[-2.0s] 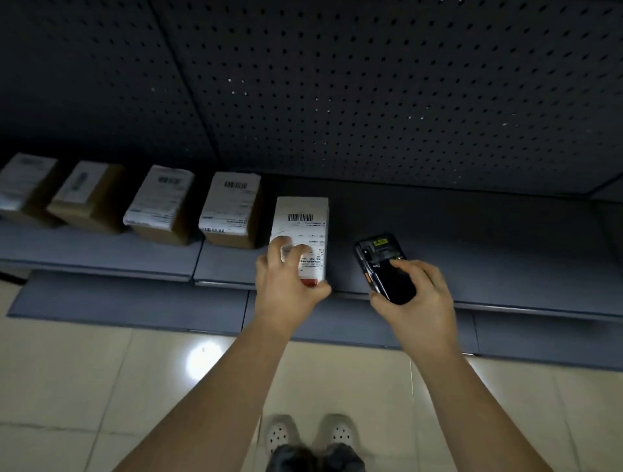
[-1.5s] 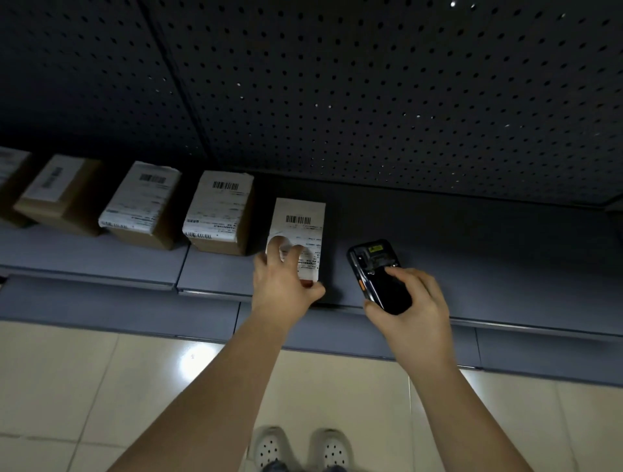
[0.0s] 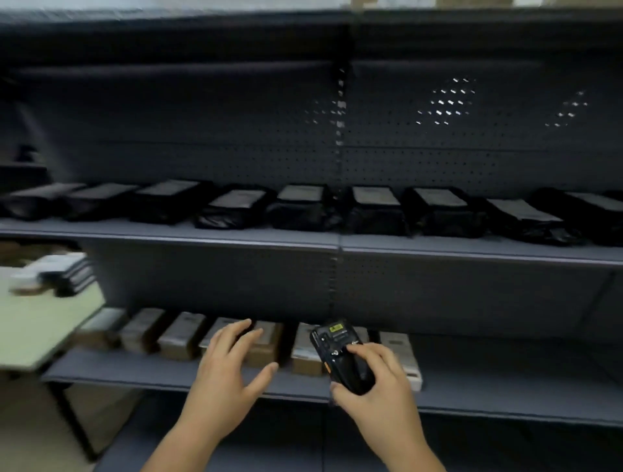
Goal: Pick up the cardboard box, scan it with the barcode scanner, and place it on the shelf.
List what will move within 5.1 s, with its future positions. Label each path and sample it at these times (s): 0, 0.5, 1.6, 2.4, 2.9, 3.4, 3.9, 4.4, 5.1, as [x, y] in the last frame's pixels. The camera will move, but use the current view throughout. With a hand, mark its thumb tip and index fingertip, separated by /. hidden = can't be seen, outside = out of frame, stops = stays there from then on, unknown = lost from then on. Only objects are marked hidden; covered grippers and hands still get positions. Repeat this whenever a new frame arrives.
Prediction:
black handheld barcode scanner: [342, 355] [14, 318] outside [2, 246] [28, 253] outside outside outside outside
white box with barcode label: [35, 272] [35, 272] [35, 272] [35, 272] [40, 265] outside outside outside outside
left hand: [274, 361]/[262, 324] outside outside outside/[5, 253] [36, 276]/[41, 266] outside outside outside outside
right hand: [332, 387]/[345, 353] [1, 353]/[19, 313] outside outside/[9, 245] [15, 261]/[34, 251] outside outside outside outside

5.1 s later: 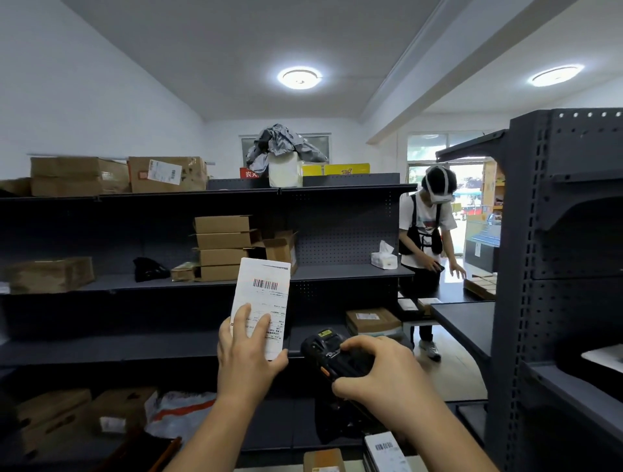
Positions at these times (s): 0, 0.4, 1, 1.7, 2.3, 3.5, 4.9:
black handheld barcode scanner: [334, 356] [358, 344] hidden hidden hidden outside outside
white box with barcode label: [261, 307] [281, 309] outside hidden hidden outside outside
left hand: [285, 356]/[267, 322] [302, 359]/[285, 320] outside unknown
right hand: [338, 388]/[337, 346] [348, 377]/[359, 335] unknown

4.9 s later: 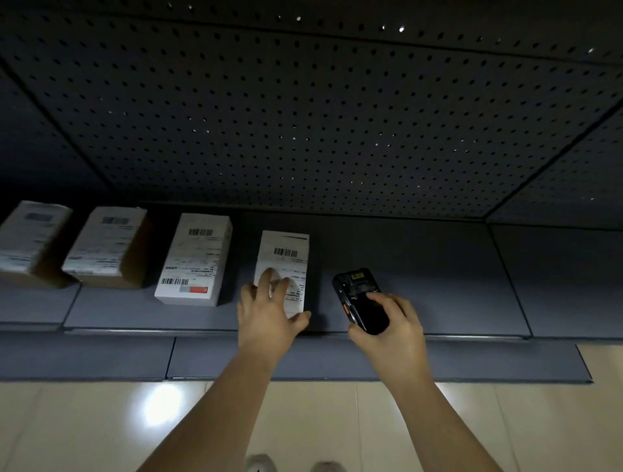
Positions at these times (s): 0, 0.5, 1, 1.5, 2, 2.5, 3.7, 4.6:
black handheld barcode scanner: [361, 300] [367, 294] [354, 310] hidden hidden hidden hidden outside
white box with barcode label: [282, 272] [290, 255] [288, 266] [288, 266] hidden hidden hidden hidden
left hand: [306, 314]/[289, 284] [315, 290]/[296, 261] [269, 305]/[253, 267] unknown
right hand: [352, 328]/[367, 295] [358, 320]/[373, 289] [340, 351]/[358, 306] unknown

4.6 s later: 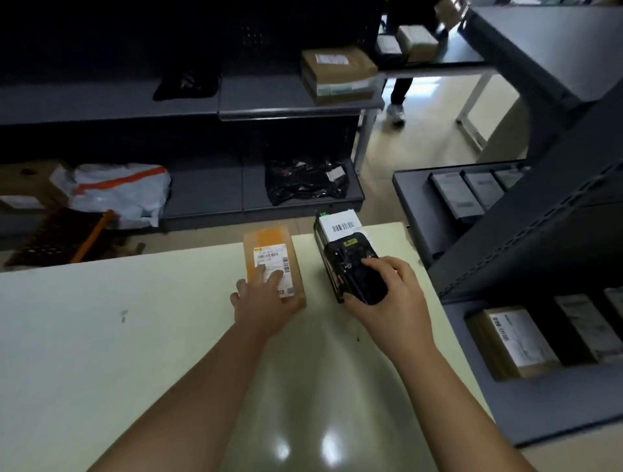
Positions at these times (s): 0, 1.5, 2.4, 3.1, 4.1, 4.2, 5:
black handheld barcode scanner: [355, 268] outside [123, 19] [125, 174] hidden hidden hidden
brown cardboard box with orange stripe: [273, 267] outside outside outside hidden hidden hidden
left hand: [303, 292]/[281, 271] [53, 128]/outside [53, 132]/outside [7, 215]/outside unknown
right hand: [347, 296]/[363, 260] [80, 137]/outside [137, 133]/outside [157, 280]/[118, 105] unknown

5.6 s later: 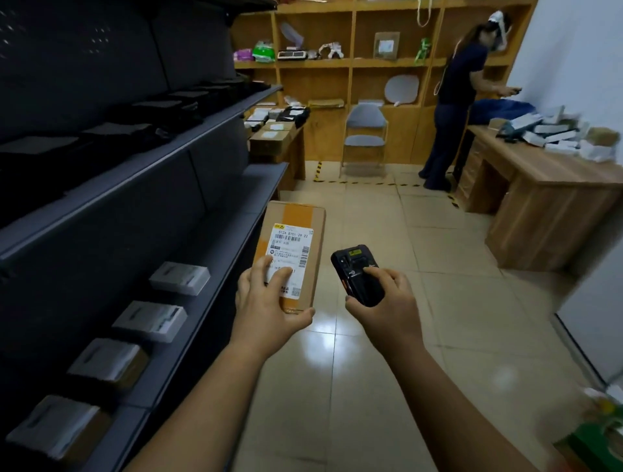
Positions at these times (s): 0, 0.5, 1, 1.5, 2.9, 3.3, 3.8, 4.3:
black handheld barcode scanner: [358, 274] [345, 196] [288, 188] [244, 210] [243, 190] [246, 195] [104, 366] hidden
brown cardboard box with orange stripe: [289, 256] [302, 189] [254, 201] [217, 233] [214, 219] [214, 219] hidden hidden
left hand: [312, 310]/[290, 269] [319, 215]/[304, 196] [280, 208]/[259, 202] [244, 228]/[224, 230] [238, 201]/[219, 202] [249, 216]/[225, 214] [150, 418]/outside unknown
right hand: [349, 299]/[366, 267] [342, 210]/[349, 193] [293, 198]/[289, 186] [251, 216]/[244, 208] [250, 198]/[242, 189] [257, 205]/[242, 192] [148, 376]/[93, 362] unknown

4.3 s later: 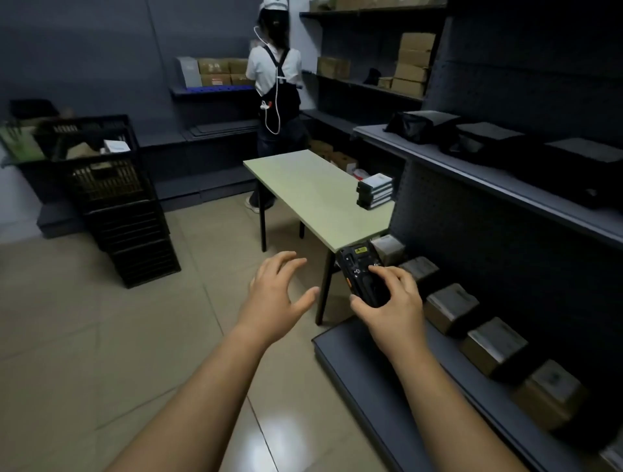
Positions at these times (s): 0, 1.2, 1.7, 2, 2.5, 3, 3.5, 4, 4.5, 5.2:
black handheld barcode scanner: [363, 273] [296, 131] [350, 153] [366, 164] [372, 176] [371, 172] [360, 113] [341, 78] [331, 80] [335, 83]
flat dark package with white label: [376, 182] [376, 182] [376, 182] [376, 182] [375, 181] [373, 180] [369, 113] [359, 80] [359, 85] [353, 84]
left hand: [316, 287]/[304, 260] [277, 130]/[280, 126] [333, 149]/[340, 144] [351, 164]/[358, 160] [361, 183]/[372, 183] [361, 182]/[369, 179] [354, 124]/[358, 116] [344, 96]/[346, 85] [343, 101]/[346, 90] [337, 100]/[340, 88]
right hand: [353, 297]/[368, 268] [288, 137]/[299, 129] [340, 156]/[354, 153] [356, 167]/[370, 166] [362, 177]/[376, 177] [361, 173]/[375, 172] [351, 118]/[365, 112] [333, 84]/[345, 76] [324, 86]/[336, 79] [327, 89]/[340, 81]

